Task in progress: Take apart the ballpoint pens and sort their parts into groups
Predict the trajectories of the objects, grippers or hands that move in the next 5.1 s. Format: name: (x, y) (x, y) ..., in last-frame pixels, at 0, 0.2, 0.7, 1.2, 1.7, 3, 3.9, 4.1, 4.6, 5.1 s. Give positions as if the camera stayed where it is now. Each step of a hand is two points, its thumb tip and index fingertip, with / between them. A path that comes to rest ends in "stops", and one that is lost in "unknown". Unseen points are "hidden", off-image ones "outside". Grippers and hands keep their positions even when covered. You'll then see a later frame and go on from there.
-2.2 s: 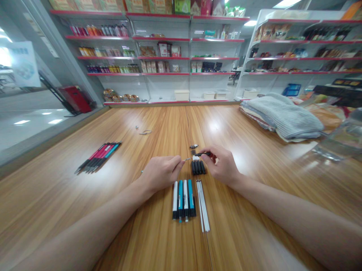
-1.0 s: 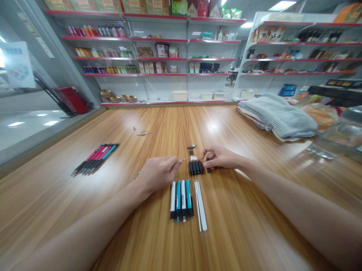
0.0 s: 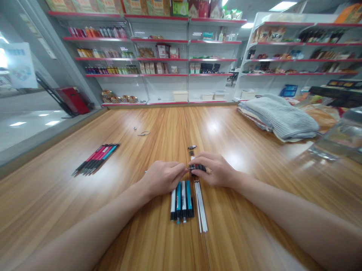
white ink refill: (187, 169) (188, 168) (185, 159) (183, 158) (183, 158) (185, 160) (203, 168) (214, 193) (209, 199) (209, 201)
small metal spring: (190, 165) (192, 168) (193, 158) (194, 151) (195, 153) hidden hidden hidden hidden hidden
left hand: (184, 173)/(178, 175) (184, 172)/(178, 176) (182, 165)/(176, 169) (180, 163)/(173, 169) (180, 163)/(173, 168) (180, 165)/(176, 168) (177, 163)/(172, 170) stops
right hand: (197, 171)/(191, 165) (196, 169)/(192, 169) (199, 150)/(202, 153) (197, 150)/(199, 153) (200, 154)/(197, 155) (191, 162)/(187, 160) (210, 155)/(212, 157) (215, 172)/(216, 174) (212, 186)/(222, 186) (208, 199)/(229, 200)

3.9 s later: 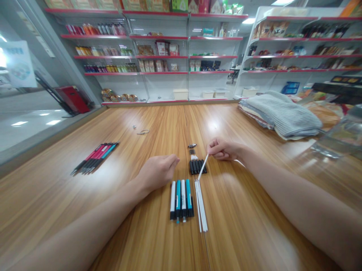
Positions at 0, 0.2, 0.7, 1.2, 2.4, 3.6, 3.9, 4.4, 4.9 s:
white ink refill: (203, 166) (215, 192) (209, 198) (210, 200) (206, 204) stops
left hand: (177, 162)/(172, 169) (178, 162)/(172, 168) (176, 162)/(172, 167) (176, 161)/(172, 167) (176, 161)/(171, 167) (176, 161)/(171, 167) (173, 161)/(174, 166) (170, 156)/(176, 151) (169, 150)/(172, 147)
right hand: (210, 154)/(212, 155) (216, 171)/(217, 172) (212, 185)/(223, 185) (208, 198)/(229, 200) (206, 206)/(227, 204) (202, 199)/(225, 204) (202, 200)/(225, 204) (206, 200)/(225, 203) (212, 146)/(217, 152)

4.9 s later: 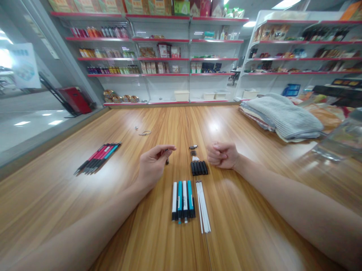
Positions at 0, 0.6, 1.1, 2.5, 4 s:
teal pen barrel: (167, 159) (183, 157) (187, 153) (201, 154) hidden
left hand: (171, 151)/(174, 148) (176, 155)/(178, 153) (181, 159)/(181, 157) (175, 163)/(192, 156) (176, 166)/(189, 165)
right hand: (213, 148)/(218, 154) (192, 162)/(188, 157) (199, 150)/(194, 147) (197, 156)/(193, 154) (193, 165)/(192, 164)

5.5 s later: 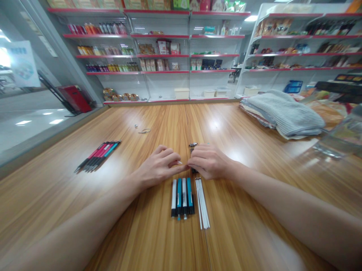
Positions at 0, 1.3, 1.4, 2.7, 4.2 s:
teal pen barrel: hidden (201, 163) (204, 157) (207, 150) (206, 149)
small white click plunger: (180, 163) hidden hidden (199, 155) (198, 155)
left hand: (178, 166)/(189, 167) (182, 164)/(184, 159) (182, 163)/(182, 158) stops
right hand: (193, 166)/(192, 166) (194, 157)/(190, 157) (196, 152)/(193, 151) (205, 152)/(199, 155) (201, 154)/(203, 154)

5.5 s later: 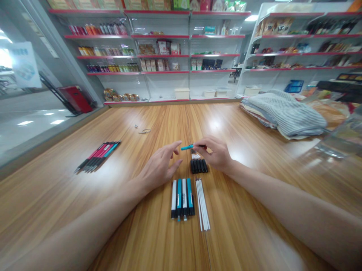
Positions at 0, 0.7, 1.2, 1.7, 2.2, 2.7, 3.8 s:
teal pen barrel: (192, 147) (171, 158) (159, 194) (159, 196) (162, 199) (166, 200) (168, 199)
left hand: (180, 161)/(181, 144) (170, 150)/(166, 155) (169, 175)/(164, 175) (170, 177)/(163, 180) (171, 181)/(164, 184) (175, 181)/(165, 187) (179, 179)/(168, 186)
right hand: (197, 148)/(195, 147) (203, 142)/(200, 139) (203, 142)/(199, 141) (202, 144)/(197, 145) stops

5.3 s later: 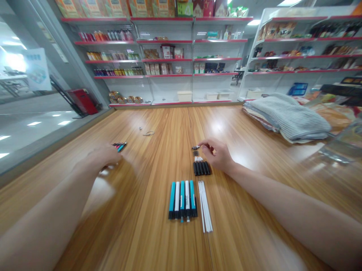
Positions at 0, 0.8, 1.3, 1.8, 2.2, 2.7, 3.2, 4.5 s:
bunch of red pens: hidden (146, 148) (149, 146) (137, 153) stops
teal ballpoint pen: hidden (149, 152) (154, 148) (176, 151) (183, 150) (184, 151) (185, 152) (188, 153)
right hand: (204, 148)/(199, 147) (204, 148)/(199, 148) (204, 148)/(199, 148) (194, 159)/(192, 152) (200, 150)/(200, 153) (202, 146)/(206, 156) (204, 144)/(213, 155) (206, 143)/(212, 155)

